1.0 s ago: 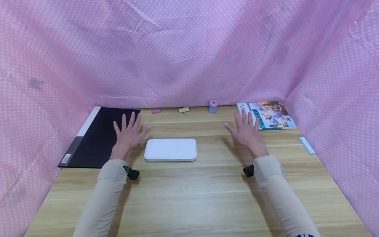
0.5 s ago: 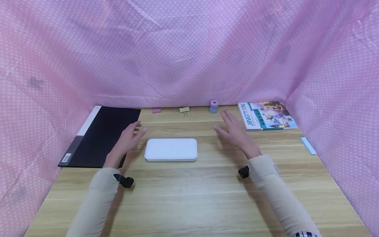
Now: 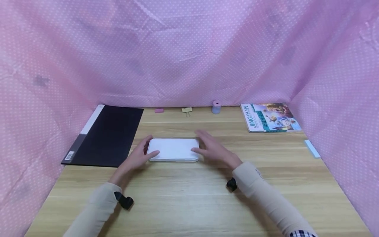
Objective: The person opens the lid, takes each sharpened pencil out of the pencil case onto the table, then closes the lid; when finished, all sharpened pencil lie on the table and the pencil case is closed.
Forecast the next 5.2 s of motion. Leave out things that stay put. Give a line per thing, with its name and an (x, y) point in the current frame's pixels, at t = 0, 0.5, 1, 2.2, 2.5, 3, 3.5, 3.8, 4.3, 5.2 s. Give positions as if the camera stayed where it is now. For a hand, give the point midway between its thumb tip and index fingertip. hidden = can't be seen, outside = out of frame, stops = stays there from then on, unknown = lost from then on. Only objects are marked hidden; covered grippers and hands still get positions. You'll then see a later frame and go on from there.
white pencil case: (173, 149) (174, 149) (174, 148) (175, 149) (174, 149) (175, 149) (175, 150) (175, 149) (175, 143) (175, 141)
left hand: (152, 144) (156, 149) (157, 148) (158, 149) (158, 149) (158, 149) (159, 150) (156, 149) stops
right hand: (192, 140) (187, 150) (186, 150) unknown

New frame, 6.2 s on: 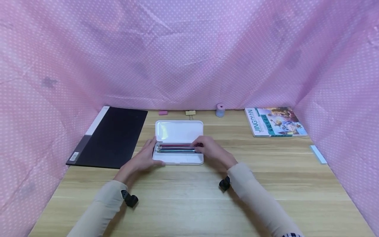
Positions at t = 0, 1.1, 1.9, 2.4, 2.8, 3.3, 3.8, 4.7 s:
pink and black striped pencil: (179, 145) (229, 147) (230, 148) stops
teal striped pencil: hidden hidden hidden hidden hidden (180, 149) (182, 150) (235, 151)
right hand: (192, 148) (240, 148) (241, 149) (224, 141) (193, 149) (187, 153) (190, 152) (237, 154)

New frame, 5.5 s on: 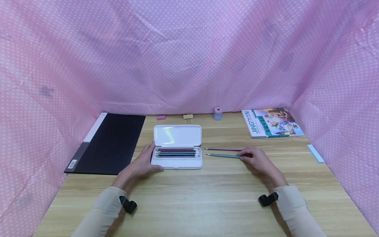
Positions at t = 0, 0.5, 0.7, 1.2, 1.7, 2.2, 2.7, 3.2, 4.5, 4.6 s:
navy and silver striped pencil: hidden hidden hidden hidden hidden (176, 154) (177, 154) (193, 151) (233, 164) (233, 164)
right hand: (239, 158) (239, 158) (238, 155) (205, 151) (186, 156) (185, 156) (187, 156) (205, 151) (245, 165) (244, 165)

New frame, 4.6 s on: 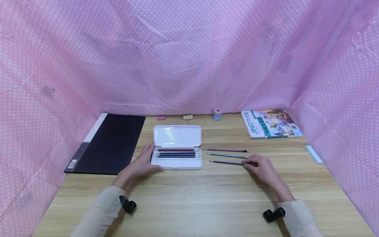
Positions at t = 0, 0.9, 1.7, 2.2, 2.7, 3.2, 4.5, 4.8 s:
dark green pencil: hidden hidden hidden hidden (175, 154) (180, 150) (232, 170) (233, 171)
right hand: (244, 165) (223, 154) (184, 155) (185, 156) (185, 156) (191, 154) (244, 173) (244, 173)

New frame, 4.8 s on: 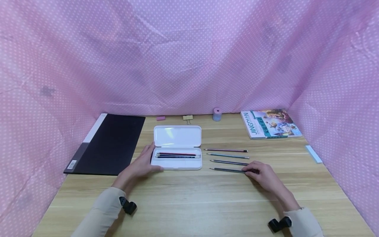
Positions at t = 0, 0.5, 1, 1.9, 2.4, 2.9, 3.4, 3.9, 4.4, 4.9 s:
red and black pencil: (178, 154) (178, 154) (178, 154) (177, 155) (177, 157) (185, 151) (224, 162) (237, 177) stops
right hand: (244, 173) (245, 172) (223, 158) (184, 157) (184, 158) (194, 153) (233, 164) (246, 180) (246, 179) (244, 177)

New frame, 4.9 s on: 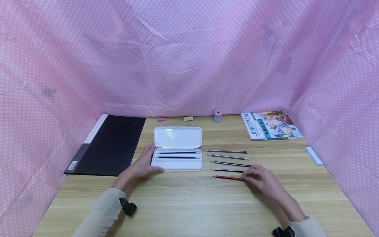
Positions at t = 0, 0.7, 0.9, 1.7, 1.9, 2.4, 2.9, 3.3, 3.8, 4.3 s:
dark blue pencil: (178, 153) (178, 153) (178, 153) (178, 157) (178, 157) (178, 158) (188, 155) (212, 163) (238, 187) (242, 188)
right hand: (244, 178) (190, 155) (184, 156) (186, 159) (186, 160) (187, 160) (200, 157) (227, 166) (250, 190) (254, 191)

